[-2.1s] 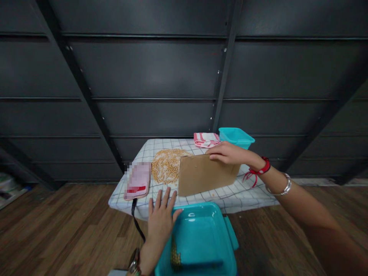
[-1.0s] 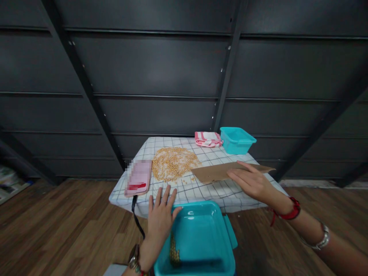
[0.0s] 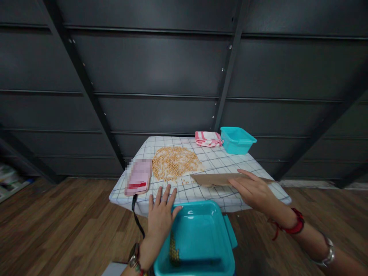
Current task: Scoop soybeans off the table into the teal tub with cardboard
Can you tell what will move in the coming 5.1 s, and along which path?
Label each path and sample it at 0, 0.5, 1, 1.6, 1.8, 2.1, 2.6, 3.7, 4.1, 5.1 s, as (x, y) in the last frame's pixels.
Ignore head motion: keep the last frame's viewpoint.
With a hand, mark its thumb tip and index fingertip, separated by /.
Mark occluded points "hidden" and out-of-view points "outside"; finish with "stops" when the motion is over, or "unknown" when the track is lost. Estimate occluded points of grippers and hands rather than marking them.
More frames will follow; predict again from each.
brown cardboard sheet: (227, 179) (222, 181) (215, 185) (216, 190) (219, 184) (217, 187) (219, 193) (218, 200) (219, 206) (225, 197)
right hand: (239, 186)/(227, 185) (235, 187)/(223, 186) (220, 191)/(211, 189) (228, 198)/(217, 197) (232, 189)/(220, 189) (229, 193)/(217, 192) (233, 202)/(222, 200) (232, 212)/(219, 208) (238, 218)/(224, 212) (240, 201)/(229, 204)

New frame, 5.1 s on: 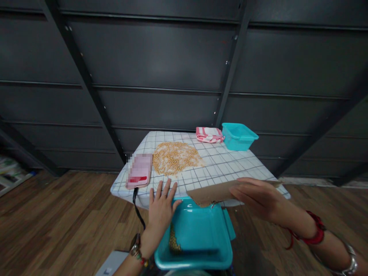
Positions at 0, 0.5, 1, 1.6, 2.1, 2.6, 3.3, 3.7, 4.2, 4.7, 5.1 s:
brown cardboard sheet: (227, 192) (225, 198) (220, 179) (213, 163) (215, 171) (215, 170) (222, 171) (224, 170) (221, 171) (210, 161) (210, 163)
right hand: (242, 196)/(231, 199) (245, 203)/(231, 202) (228, 178)/(217, 179) (213, 158)/(209, 158) (223, 173)/(209, 172) (224, 182)/(212, 181) (232, 184)/(216, 183) (231, 180)/(215, 178) (228, 181)/(213, 178) (212, 169)/(199, 168) (215, 173)/(203, 172)

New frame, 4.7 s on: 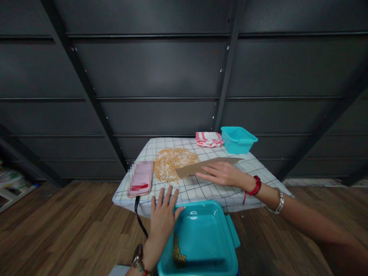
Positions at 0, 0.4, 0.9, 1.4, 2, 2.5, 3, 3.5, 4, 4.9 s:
brown cardboard sheet: (207, 166) (208, 169) (202, 165) (202, 166) (208, 176) (211, 173) (214, 187) (215, 180) (215, 175) (224, 176)
right hand: (210, 174)/(197, 174) (213, 178)/(201, 177) (204, 174)/(192, 173) (206, 172)/(195, 172) (215, 188)/(203, 188) (219, 181)/(205, 180) (226, 200)/(212, 198) (224, 193)/(210, 191) (223, 185)/(210, 183) (236, 183)/(220, 182)

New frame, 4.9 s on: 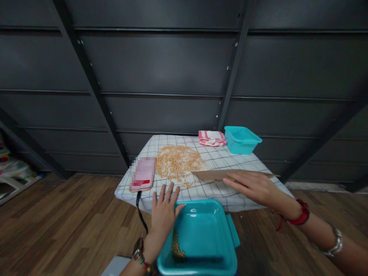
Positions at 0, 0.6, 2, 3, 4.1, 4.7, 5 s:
brown cardboard sheet: (229, 176) (233, 183) (234, 181) (228, 188) (228, 190) (224, 181) (221, 181)
right hand: (241, 183)/(225, 181) (244, 188)/(226, 187) (242, 184)/(223, 182) (238, 197)/(221, 194) (240, 196)/(226, 193) (229, 186)/(212, 185) (225, 195)/(210, 191)

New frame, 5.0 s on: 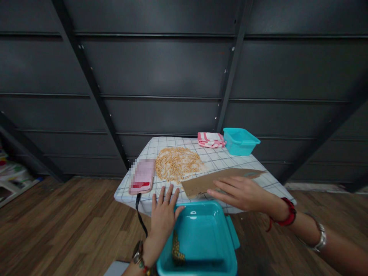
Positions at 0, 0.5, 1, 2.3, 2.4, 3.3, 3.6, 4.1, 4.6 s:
brown cardboard sheet: (220, 182) (221, 186) (220, 190) (222, 195) (222, 191) (221, 195) (222, 190) (221, 197) (223, 205)
right hand: (224, 195)/(209, 192) (231, 199)/(215, 196) (232, 207)/(215, 204) (238, 210)/(221, 210) (234, 206)/(218, 204) (237, 213)/(219, 212) (236, 207)/(219, 204) (236, 215)/(217, 214) (245, 229)/(224, 227)

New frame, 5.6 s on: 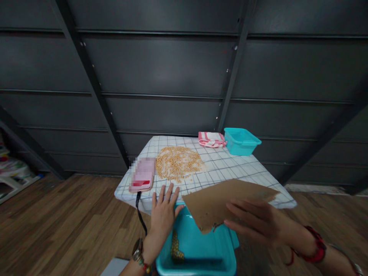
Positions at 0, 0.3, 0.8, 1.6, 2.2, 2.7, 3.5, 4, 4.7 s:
brown cardboard sheet: (225, 202) (226, 209) (228, 195) (226, 201) (223, 187) (226, 192) (227, 187) (224, 184) (219, 189)
right hand: (246, 226)/(226, 221) (251, 230)/(230, 229) (247, 210)/(227, 209) (248, 218)/(228, 217) (235, 197)/(221, 193) (237, 205)/(222, 203) (238, 199)/(221, 197) (235, 193)/(219, 192) (230, 204)/(217, 201)

